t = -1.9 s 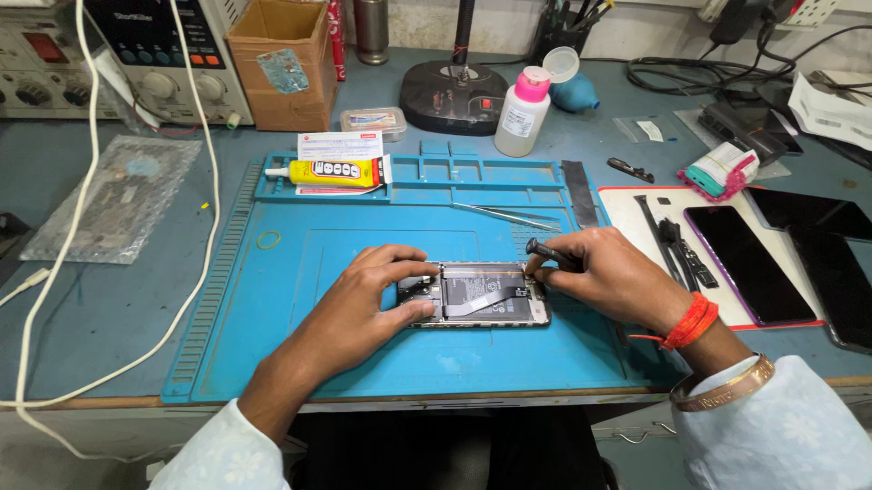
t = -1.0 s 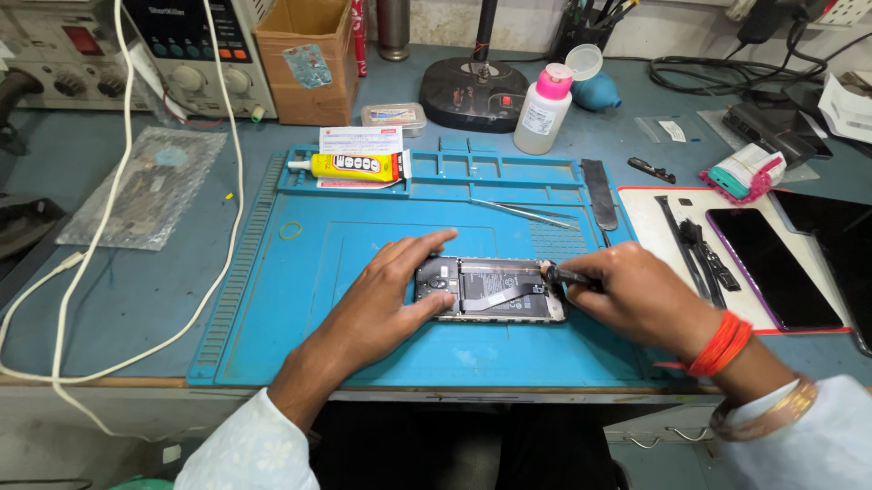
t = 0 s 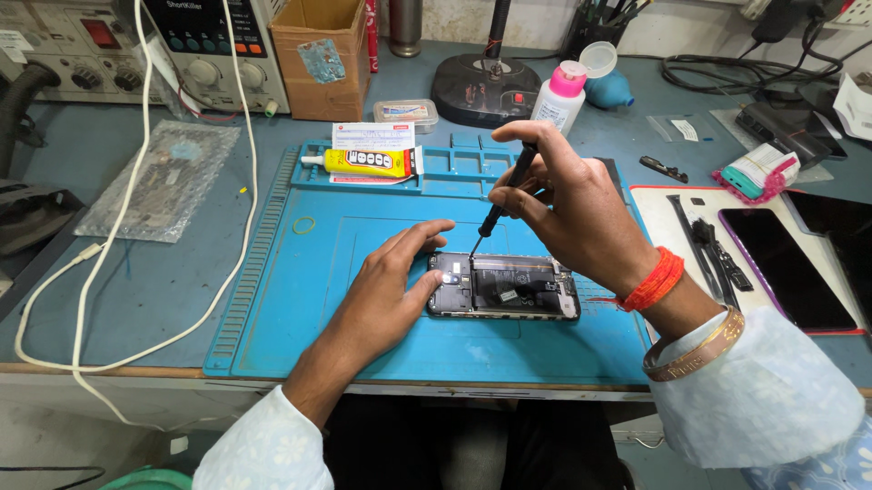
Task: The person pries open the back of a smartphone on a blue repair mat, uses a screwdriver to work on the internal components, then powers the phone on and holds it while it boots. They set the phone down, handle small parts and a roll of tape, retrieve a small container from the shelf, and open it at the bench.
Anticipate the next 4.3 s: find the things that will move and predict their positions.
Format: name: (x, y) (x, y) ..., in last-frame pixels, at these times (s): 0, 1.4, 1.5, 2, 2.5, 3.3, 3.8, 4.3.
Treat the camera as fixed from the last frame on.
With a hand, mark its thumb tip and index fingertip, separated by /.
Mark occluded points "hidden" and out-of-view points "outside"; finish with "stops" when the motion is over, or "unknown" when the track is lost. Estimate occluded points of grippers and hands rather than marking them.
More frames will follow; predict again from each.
black precision screwdriver: (507, 193) (481, 198) (481, 200) (476, 203) (492, 195) (507, 203) (506, 208) (507, 211)
right hand: (497, 196)/(500, 137) (473, 190)/(450, 128) (473, 194)/(447, 131) (472, 205)/(442, 138) (485, 187)/(485, 151) (516, 210)/(536, 185) (523, 198)/(537, 201) (512, 205)/(515, 203)

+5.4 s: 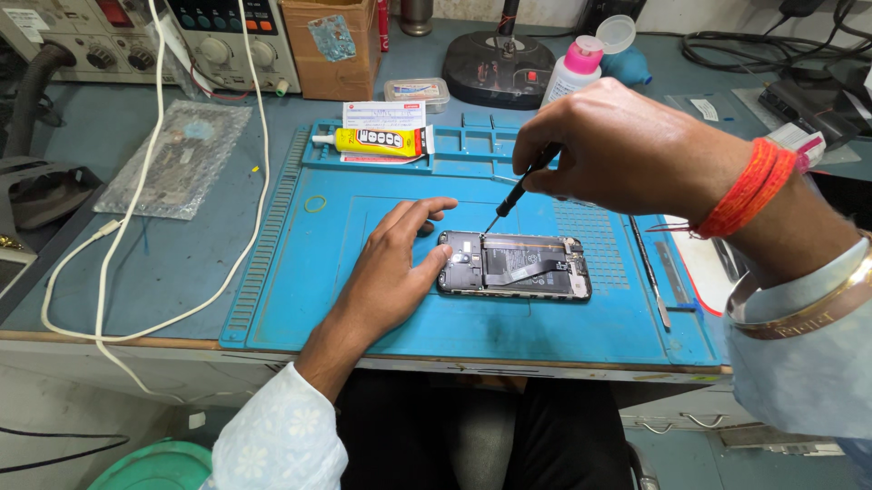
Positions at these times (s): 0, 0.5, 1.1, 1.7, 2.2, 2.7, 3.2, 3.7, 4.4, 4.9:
black precision screwdriver: (519, 188) (531, 150) (554, 183) (502, 204) (481, 207) (487, 202) (495, 205) (489, 207) (494, 202) (503, 199)
left hand: (449, 251)/(453, 204) (461, 247)/(459, 226) (484, 238)/(476, 233) (428, 241)/(424, 231) (459, 244)/(455, 234) (454, 238)/(451, 232) (393, 230)/(391, 217) (342, 223)/(362, 207) (468, 309)/(463, 222) (473, 309)/(469, 226)
right hand: (525, 190)/(521, 167) (538, 149)/(546, 131) (552, 188)/(569, 125) (493, 206)/(491, 148) (477, 219)/(456, 157) (479, 213)/(468, 150) (486, 226)/(475, 151) (486, 224)/(463, 148) (489, 220)/(466, 140) (496, 202)/(498, 125)

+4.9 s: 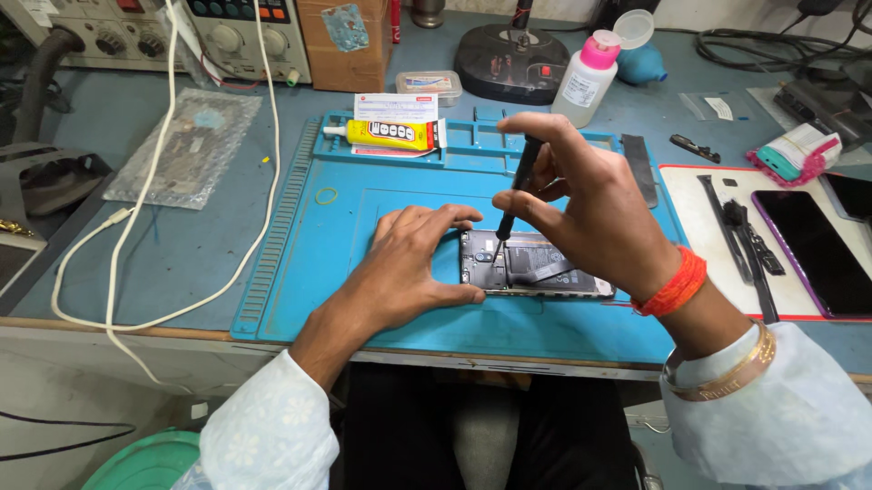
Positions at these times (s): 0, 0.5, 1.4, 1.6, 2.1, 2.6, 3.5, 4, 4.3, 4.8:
black precision screwdriver: (515, 195) (511, 198) (510, 202) (514, 195) (516, 199) (499, 189) (494, 202) (488, 210) (493, 215) (498, 215)
left hand: (481, 305)/(478, 221) (479, 304)/(477, 224) (479, 303)/(476, 225) (476, 304)/(474, 226) (482, 296)/(473, 229) (461, 270)/(452, 263) (379, 239)/(374, 229) (477, 246)/(491, 208) (460, 242)/(475, 198) (455, 253)/(469, 227)
right hand: (508, 198)/(512, 120) (512, 213)/(490, 142) (506, 217)/(489, 141) (507, 215)/(502, 130) (514, 214)/(501, 134) (498, 208)/(496, 119) (487, 218)/(467, 147) (486, 209)/(494, 199) (499, 202)/(524, 196) (509, 210)/(529, 205)

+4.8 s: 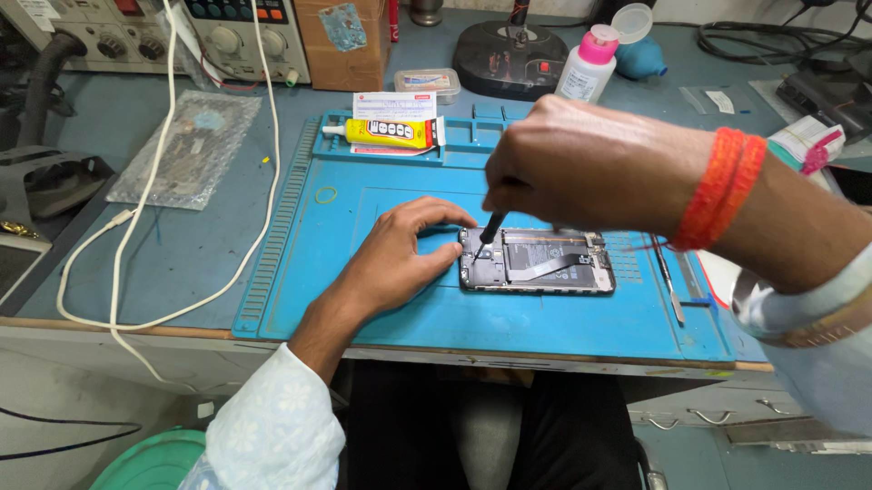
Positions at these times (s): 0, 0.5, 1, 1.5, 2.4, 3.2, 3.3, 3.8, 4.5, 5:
left hand: (455, 250)/(469, 225) (457, 256)/(469, 237) (454, 259)/(468, 242) (449, 261)/(461, 240) (446, 275)/(454, 254) (450, 262)/(458, 248) (451, 263)/(456, 249) (464, 280)/(464, 256) (458, 268)/(453, 260) (459, 267)/(455, 259)
right hand: (508, 207)/(528, 202) (492, 222)/(481, 215) (507, 225)/(493, 194) (504, 223)/(493, 197) (491, 228)/(488, 221) (504, 227)/(489, 219) (509, 221)/(515, 199) (525, 211)/(502, 202) (520, 199)/(507, 189) (503, 192)/(498, 187)

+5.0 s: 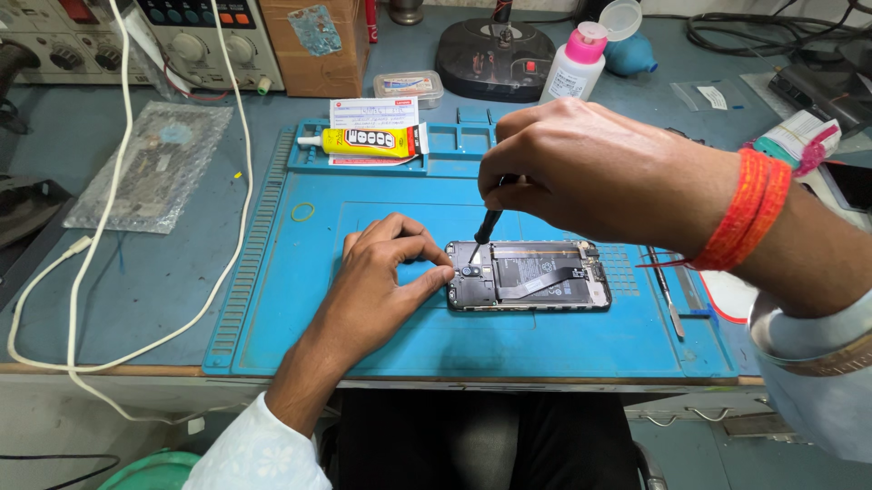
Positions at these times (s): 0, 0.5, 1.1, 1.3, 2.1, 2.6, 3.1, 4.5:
black precision screwdriver: (495, 211) (482, 220) (495, 206) (495, 205) (500, 211) (495, 196) (478, 190) (472, 185)
left hand: (449, 279)/(445, 271) (414, 260)/(409, 253) (343, 244)/(347, 229) (396, 254)/(397, 228) (450, 261)/(459, 241) (465, 269)/(463, 245) (386, 253)/(378, 249) (439, 247)/(449, 236)
right hand: (492, 204)/(486, 198) (486, 224)/(468, 232) (511, 216)/(494, 171) (482, 223)/(437, 160) (509, 207)/(504, 192) (517, 194)/(499, 188) (492, 185)/(483, 174) (455, 195)/(415, 137)

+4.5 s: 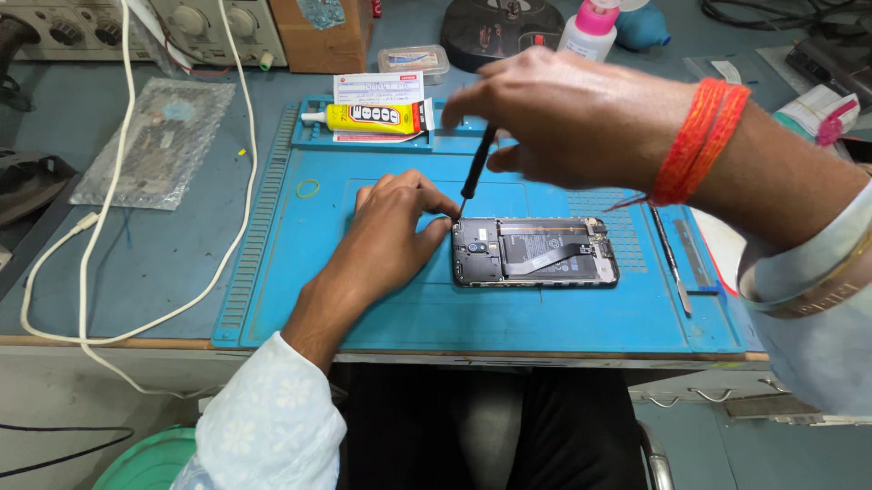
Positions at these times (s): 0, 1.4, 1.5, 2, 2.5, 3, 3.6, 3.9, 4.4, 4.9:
black precision screwdriver: (478, 161) (516, 170) (536, 183) (541, 227) (539, 228) (528, 240) (523, 234) (510, 255) (523, 240) (526, 238)
left hand: (444, 227)/(454, 216) (457, 225)/(448, 218) (456, 222)/(447, 218) (449, 215)/(439, 215) (445, 221)/(442, 213) (431, 224)/(420, 218) (438, 228)/(423, 220) (444, 225)/(420, 213) (397, 204)/(373, 196) (341, 225)/(337, 218)
right hand: (461, 171)/(420, 112) (537, 155)/(534, 154) (555, 170)/(544, 171) (550, 225)/(536, 213) (534, 223)/(535, 215) (526, 222)/(570, 229) (514, 239)/(506, 223) (521, 243)/(581, 234) (507, 234)/(510, 231) (530, 221)/(552, 223)

